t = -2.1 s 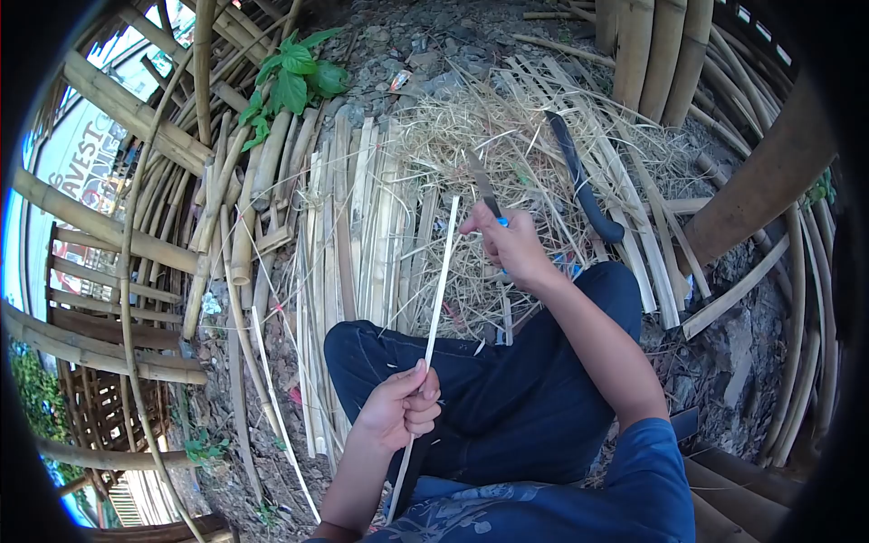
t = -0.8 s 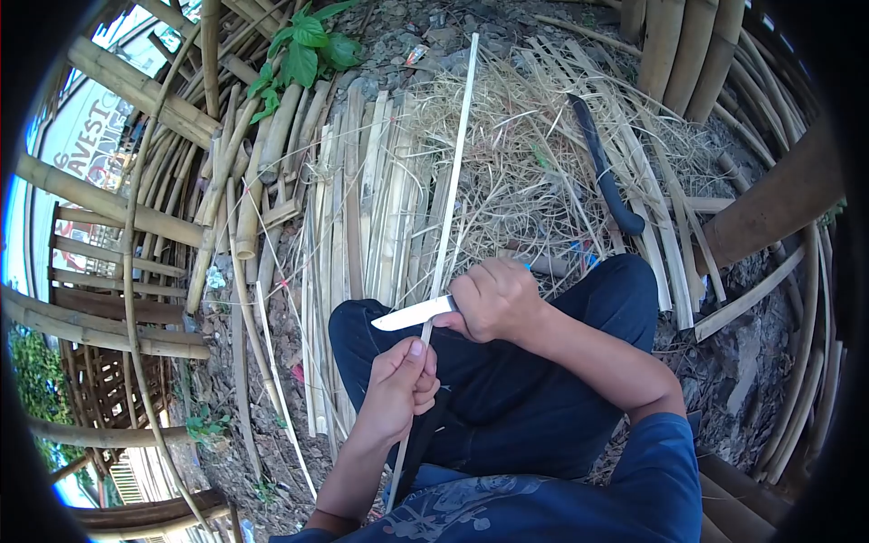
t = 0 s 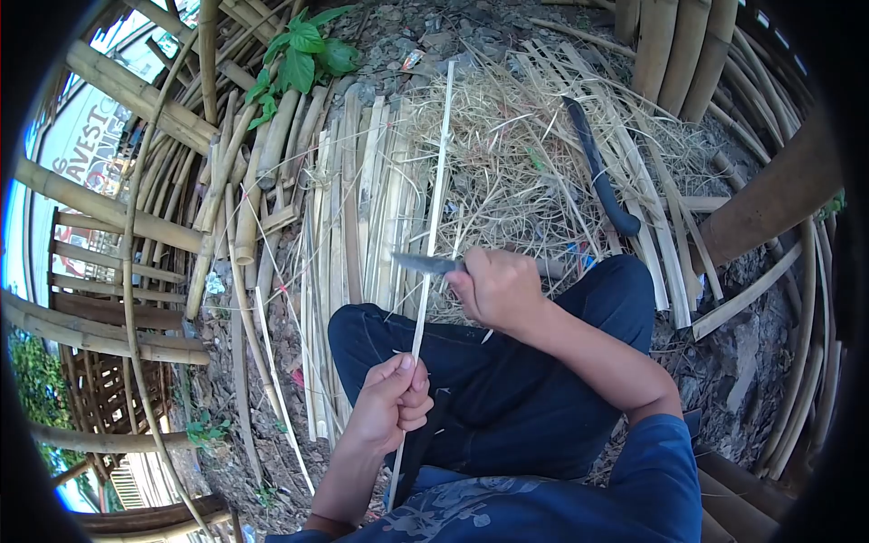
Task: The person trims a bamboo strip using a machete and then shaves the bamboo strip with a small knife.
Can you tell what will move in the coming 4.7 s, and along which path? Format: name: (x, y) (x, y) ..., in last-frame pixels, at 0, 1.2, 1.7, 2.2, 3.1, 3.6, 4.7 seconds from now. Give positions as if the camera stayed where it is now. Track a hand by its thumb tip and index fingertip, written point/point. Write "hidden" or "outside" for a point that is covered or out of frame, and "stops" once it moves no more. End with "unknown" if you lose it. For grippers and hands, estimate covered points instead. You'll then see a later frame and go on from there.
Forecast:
thin pale bamboo strip: (425, 289) (429, 293) (435, 299) (433, 301) (430, 303) (429, 309) (441, 313)
small knife with blue handle: (455, 267) (433, 327) (467, 254) (448, 292) (477, 214) (488, 207) (531, 151)
right hand: (443, 287)/(478, 279) (428, 325)/(460, 310) (451, 266)/(485, 262) (442, 287)/(476, 274) (460, 228)/(491, 232) (462, 224)/(500, 223) (522, 159)/(539, 182)

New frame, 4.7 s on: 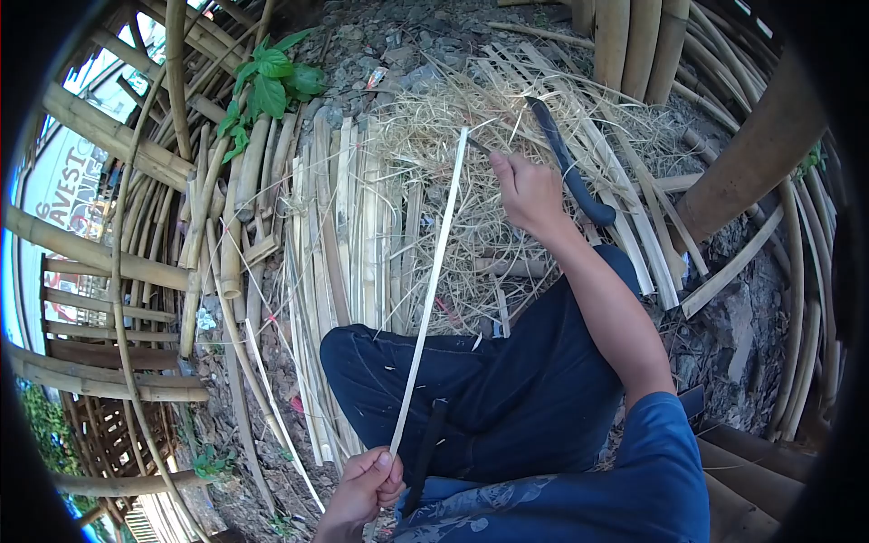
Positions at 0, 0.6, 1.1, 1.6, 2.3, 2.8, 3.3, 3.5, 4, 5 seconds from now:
thin pale bamboo strip: (424, 326) (427, 300) (465, 268) (404, 270) (413, 277) (418, 274) (423, 260) (421, 259) (432, 275) (411, 277)
small knife with blue handle: (494, 156) (452, 233) (509, 172) (413, 330) (413, 327) (427, 310) (433, 295) (444, 252) (457, 237) (470, 220)
left hand: (385, 447)/(396, 475) (400, 371)/(421, 391) (416, 384)/(427, 381) (403, 342)/(412, 348) (409, 333)/(417, 341) (408, 327)/(423, 347) (410, 319)/(425, 341) (410, 326)/(424, 348) (413, 371)/(425, 392) (398, 378)/(412, 395)
right hand: (485, 165)/(506, 185) (434, 235)/(425, 261) (491, 170)/(479, 197) (404, 334)/(433, 329) (401, 339)/(434, 316) (412, 323)/(448, 296) (420, 310)/(460, 281) (432, 270)/(471, 256) (442, 248)/(476, 241) (445, 223)/(447, 243)

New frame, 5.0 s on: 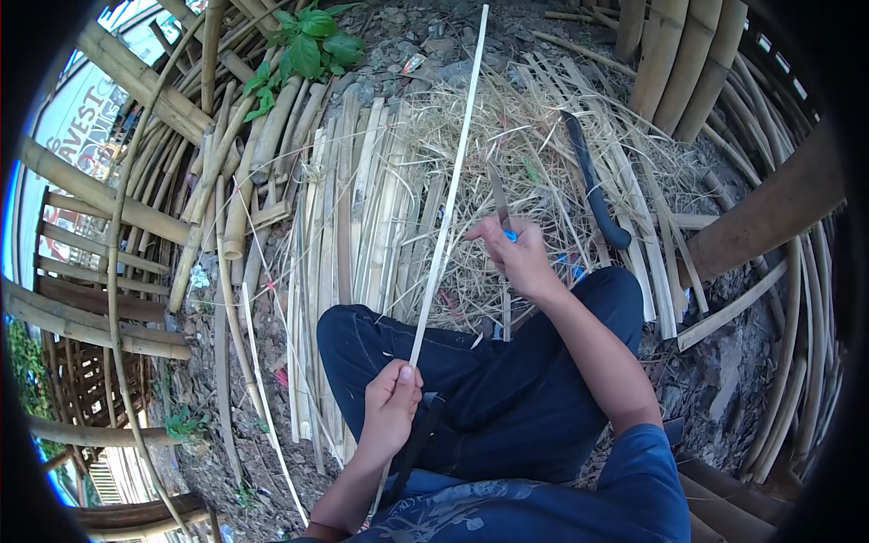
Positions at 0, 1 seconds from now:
small knife with blue handle: (505, 220) (429, 296)
left hand: (407, 366)/(418, 385) (407, 347)/(425, 345)
right hand: (482, 219)/(477, 238) (427, 299)/(451, 299)

